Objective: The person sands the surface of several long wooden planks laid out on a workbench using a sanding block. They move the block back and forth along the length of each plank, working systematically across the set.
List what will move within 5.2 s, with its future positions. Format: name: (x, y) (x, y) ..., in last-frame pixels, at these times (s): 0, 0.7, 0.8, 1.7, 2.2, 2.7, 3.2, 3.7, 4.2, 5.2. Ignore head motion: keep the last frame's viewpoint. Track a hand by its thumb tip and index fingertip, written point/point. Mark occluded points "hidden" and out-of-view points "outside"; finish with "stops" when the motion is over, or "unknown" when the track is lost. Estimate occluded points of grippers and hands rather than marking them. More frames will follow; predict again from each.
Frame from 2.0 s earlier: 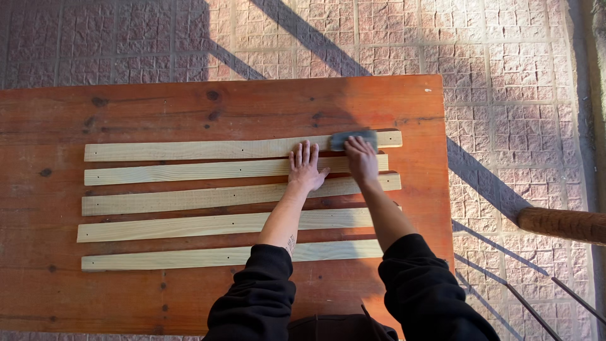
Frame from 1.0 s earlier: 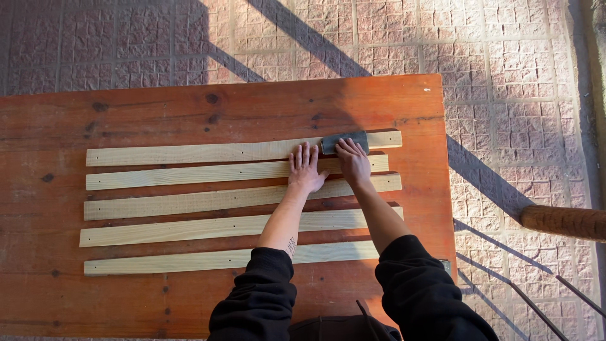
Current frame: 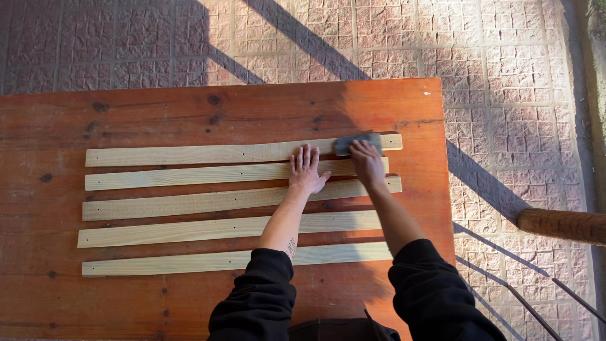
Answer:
dark gray folded sandpaper: (358, 145) (342, 147) (352, 145) (356, 146) (384, 147) (363, 175) (349, 224) (337, 252) (311, 264) (218, 267)
left hand: (330, 173)/(316, 149) (331, 173)/(317, 149) (330, 173)/(316, 149) (331, 173)/(316, 150) (328, 170)/(315, 149) (324, 195)/(313, 169) (312, 248)/(302, 220) (297, 275)/(286, 246) (269, 287)/(259, 259) (180, 285)/(174, 258)
right hand: (351, 154)/(347, 147) (336, 156)/(333, 147) (344, 155)/(341, 148) (351, 155)/(346, 148) (383, 156)/(376, 145) (363, 182)/(355, 173) (351, 231)/(342, 223) (340, 258)/(331, 252) (315, 272)/(305, 264) (222, 274)/(211, 265)

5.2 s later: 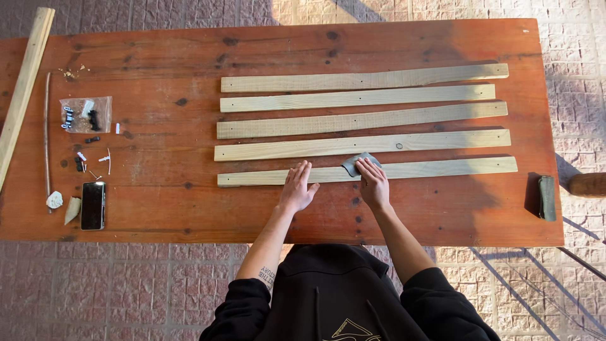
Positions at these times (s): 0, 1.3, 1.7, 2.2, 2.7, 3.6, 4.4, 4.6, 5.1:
dark gray folded sandpaper: (361, 165) (270, 147) (275, 101) (263, 101) (249, 98) (265, 103) (284, 102) (268, 102) (269, 102)
left hand: (319, 186)/(311, 164) (230, 157)/(224, 138) (235, 127)/(227, 106) stops
right hand: (363, 173)/(355, 163) (273, 155)/(264, 146) (275, 110)/(266, 100) (259, 113)/(255, 104) (248, 106)/(242, 100) (262, 113)/(257, 103) (278, 111)/(276, 102) (262, 111)/(260, 103) (266, 112)/(262, 104)

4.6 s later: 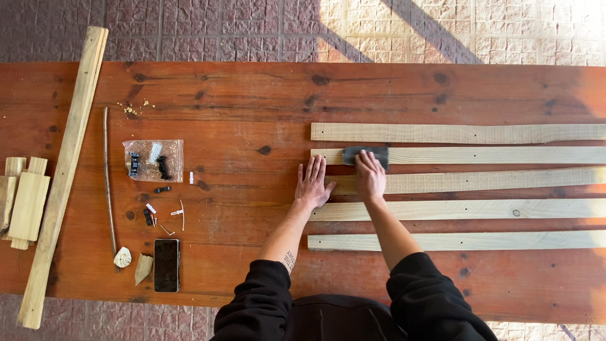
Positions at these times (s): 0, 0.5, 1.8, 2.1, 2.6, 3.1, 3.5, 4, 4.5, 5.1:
dark gray folded sandpaper: (365, 156) (366, 156) (369, 157) (346, 157) (384, 158) (354, 157) (382, 157) (360, 157) (369, 159) (391, 157)
right hand: (358, 166)/(356, 156) (362, 166)/(357, 158) (364, 165)/(359, 157) (340, 167)/(336, 158) (377, 166)/(374, 157) (350, 167)/(344, 157) (376, 165)/(372, 155) (356, 168)/(349, 159) (363, 168)/(359, 159) (385, 167)/(381, 157)

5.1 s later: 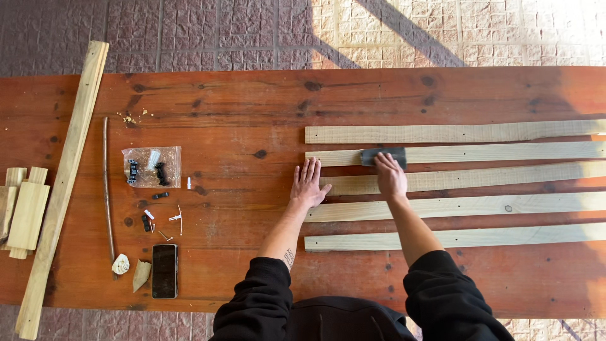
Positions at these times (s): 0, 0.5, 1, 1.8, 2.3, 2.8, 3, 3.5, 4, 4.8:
dark gray folded sandpaper: (383, 157) (337, 158) (384, 157) (379, 157) (336, 159) (375, 157) (354, 160) (344, 164) (350, 163) (408, 167)
left hand: (331, 186)/(318, 162) (330, 187)/(318, 163) (331, 187)/(318, 162) (331, 187)/(318, 162) (331, 189)/(318, 165) (331, 187)/(318, 162) (330, 189)/(318, 162) (330, 188)/(318, 162) (330, 188)/(317, 162) (376, 192)/(362, 166)
right hand: (378, 167)/(374, 157) (333, 168)/(329, 160) (378, 165)/(375, 156) (373, 167)/(371, 157) (331, 169)/(327, 161) (367, 165)/(366, 157) (349, 170)/(345, 161) (340, 172)/(336, 165) (346, 171)/(342, 164) (403, 174)/(398, 167)

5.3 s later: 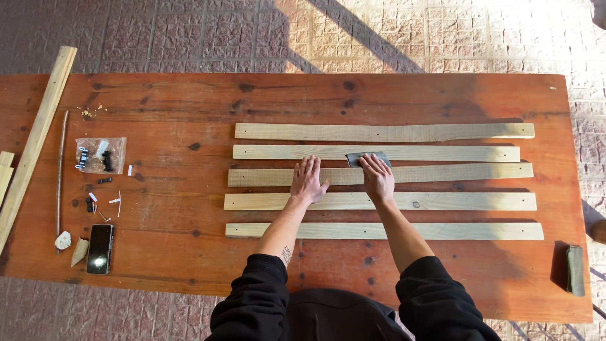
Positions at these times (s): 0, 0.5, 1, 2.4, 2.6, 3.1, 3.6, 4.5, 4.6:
dark gray folded sandpaper: (367, 160) (372, 150) (343, 153) (361, 151) (361, 152) (356, 152) (351, 153) (349, 153) (343, 153)
left hand: (330, 183)/(318, 159) (328, 168)/(316, 148) (327, 172)/(317, 151) stops
right hand: (363, 166)/(359, 158) (365, 156)/(362, 147) (339, 164)/(333, 152) (349, 164)/(354, 151) (343, 165)/(351, 150) (344, 165)/(349, 151) (336, 166)/(342, 152) (334, 165)/(340, 151) (330, 165)/(335, 152)

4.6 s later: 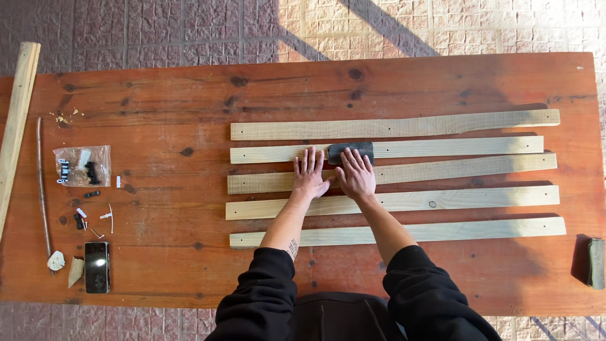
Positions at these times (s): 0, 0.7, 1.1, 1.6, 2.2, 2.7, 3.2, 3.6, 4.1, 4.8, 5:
dark gray folded sandpaper: (350, 153) (360, 153) (369, 152) (353, 152) (392, 149) (350, 152) (382, 151) (351, 151) (352, 149) (354, 157) (360, 160)
right hand: (336, 168)/(341, 153) (343, 165)/(349, 151) (358, 162)/(361, 150) (340, 164)/(344, 151) (379, 159)/(383, 147) (339, 164)/(341, 152) (369, 161)/(373, 150) (337, 166)/(341, 151) (345, 162)/(346, 147) (356, 169)/(348, 159) (362, 172)/(353, 162)

